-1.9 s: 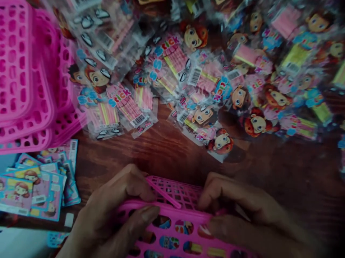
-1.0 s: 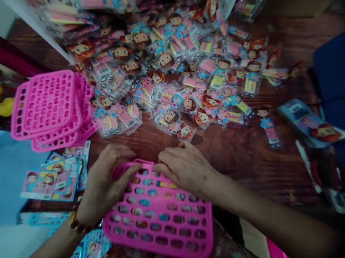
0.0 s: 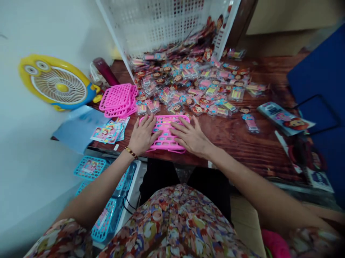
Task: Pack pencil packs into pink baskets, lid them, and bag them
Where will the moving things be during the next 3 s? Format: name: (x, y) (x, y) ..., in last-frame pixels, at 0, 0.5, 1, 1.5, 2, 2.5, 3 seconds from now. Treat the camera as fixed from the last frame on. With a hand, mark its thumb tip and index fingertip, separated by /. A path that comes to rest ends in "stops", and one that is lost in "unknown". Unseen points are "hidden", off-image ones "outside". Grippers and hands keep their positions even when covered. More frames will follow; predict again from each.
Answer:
pink lidded basket of pencil packs: (164, 134) (163, 132) (163, 128) (167, 127) (166, 127) (164, 125) (161, 129)
left hand: (162, 131)/(157, 117) (162, 151)/(165, 132) (158, 145)/(163, 130) (168, 129)/(169, 116) (167, 127)/(168, 114) (148, 114)/(147, 107) (130, 115)/(137, 111)
right hand: (174, 141)/(167, 133) (176, 148)/(166, 142) (176, 145)/(165, 139) (182, 137)/(174, 132) (182, 118)/(175, 111) (158, 133)/(158, 119) (159, 134)/(160, 121)

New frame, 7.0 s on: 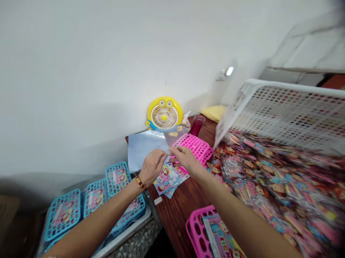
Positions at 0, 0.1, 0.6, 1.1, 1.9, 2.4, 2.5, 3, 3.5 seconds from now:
cartoon label card: (224, 238) (224, 238) (224, 238) (224, 238) (224, 238) (240, 240) (279, 247) outside outside
clear plastic bag: (168, 142) (172, 147) (189, 159) (190, 172) (220, 175) (231, 185) (229, 185) (245, 191) (217, 179)
left hand: (164, 155)/(164, 159) (172, 161)/(172, 164) (188, 170)/(186, 172) (191, 165)/(190, 162) (203, 166)/(207, 161) (206, 190)/(207, 186) (200, 190)/(209, 186) (210, 183)/(221, 176) (192, 185)/(201, 173)
right hand: (170, 150)/(171, 153) (173, 156)/(175, 158) (191, 161)/(192, 162) (200, 166)/(206, 169) (235, 196)/(232, 197) (248, 231)/(244, 229) (285, 242)/(281, 242) (237, 214)/(227, 206) (237, 200)/(232, 205)

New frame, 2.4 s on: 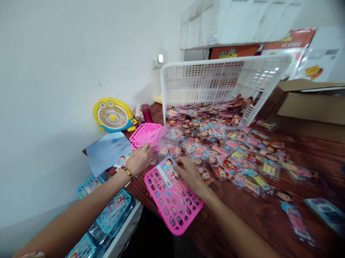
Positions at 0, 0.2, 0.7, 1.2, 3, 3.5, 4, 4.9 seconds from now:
pink lidded basket of pencil packs: (173, 195) (173, 195) (173, 195) (173, 195) (189, 210) (189, 213) (191, 213) (190, 210)
cartoon label card: (169, 171) (189, 163) (227, 194) (227, 194) (227, 194) (227, 194) (227, 194) hidden
clear plastic bag: (167, 145) (167, 146) (170, 143) (158, 146) (181, 155) (185, 156) (190, 160) (192, 159)
left hand: (151, 156)/(153, 153) (148, 158)/(155, 152) (151, 149)/(158, 142) (144, 158)/(147, 147) (170, 180)/(173, 169) (174, 180)/(176, 168) (177, 178)/(181, 179) (180, 166)/(181, 168)
right hand: (176, 165)/(175, 165) (195, 159)/(196, 161) (160, 157)/(158, 157) (170, 151)/(172, 157) unknown

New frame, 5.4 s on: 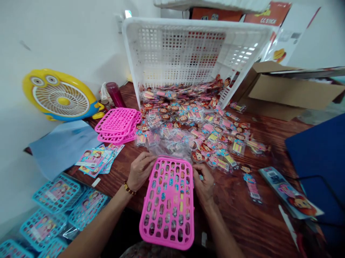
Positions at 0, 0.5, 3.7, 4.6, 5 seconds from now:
pink lidded basket of pencil packs: (169, 201) (170, 202) (142, 216) (150, 208) (152, 208)
clear plastic bag: (170, 146) (174, 150) (141, 191) (148, 191) (148, 191)
left hand: (155, 161)/(159, 159) (163, 160)/(166, 159) (127, 221)/(126, 213) (118, 231)/(123, 231) (113, 199)/(124, 192)
right hand: (193, 169)/(192, 171) (196, 168)/(194, 170) (168, 236)/(167, 204) outside/(173, 199) outside/(180, 191)

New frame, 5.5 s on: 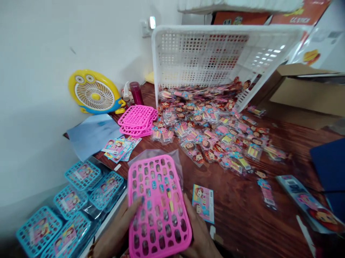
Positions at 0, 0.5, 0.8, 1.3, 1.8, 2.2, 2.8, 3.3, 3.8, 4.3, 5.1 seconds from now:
pink lidded basket of pencil packs: (158, 206) (157, 217) (160, 216) (161, 216) (160, 215) (159, 215) (159, 209) (164, 168) (151, 170) (152, 165) (148, 159)
clear plastic bag: (156, 179) (155, 188) (156, 184) (156, 178) (159, 171) (158, 168) (160, 176) (164, 159) (151, 164) (152, 161) (148, 155)
left hand: (141, 195)/(145, 186) (145, 213)/(141, 196) (148, 214)/(144, 194) (148, 214)/(144, 192) (146, 212)/(144, 193) (145, 210)/(142, 194) (149, 209)/(149, 198) (152, 170)/(159, 167) (142, 197)/(131, 181) (157, 188)/(157, 170) (150, 184)/(154, 175)

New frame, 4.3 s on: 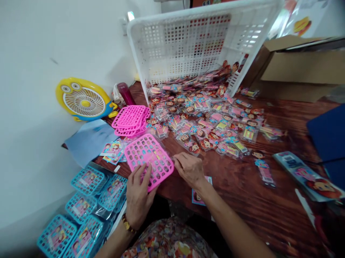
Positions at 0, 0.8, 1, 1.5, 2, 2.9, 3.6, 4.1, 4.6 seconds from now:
pink lidded basket of pencil packs: (149, 162) (145, 156) (146, 155) (149, 153) stops
cartoon label card: (202, 192) (202, 192) (202, 192) (202, 192) (202, 192) (201, 188) (213, 195) (214, 196) (212, 197)
left hand: (155, 182)/(152, 166) (148, 179)/(150, 171) (149, 176)/(151, 169) (152, 173)/(153, 166) (147, 182)/(153, 175) (144, 183)/(147, 180) (205, 198)/(198, 187) (208, 196)/(205, 183) (203, 191)/(206, 188)
right hand: (177, 158)/(174, 159) (171, 162)/(170, 159) (173, 165)/(171, 166) (175, 168)/(174, 170) (196, 181)/(192, 179) (205, 198)/(210, 196) (214, 210)/(211, 199) (223, 198)/(223, 186) (220, 190)/(218, 188)

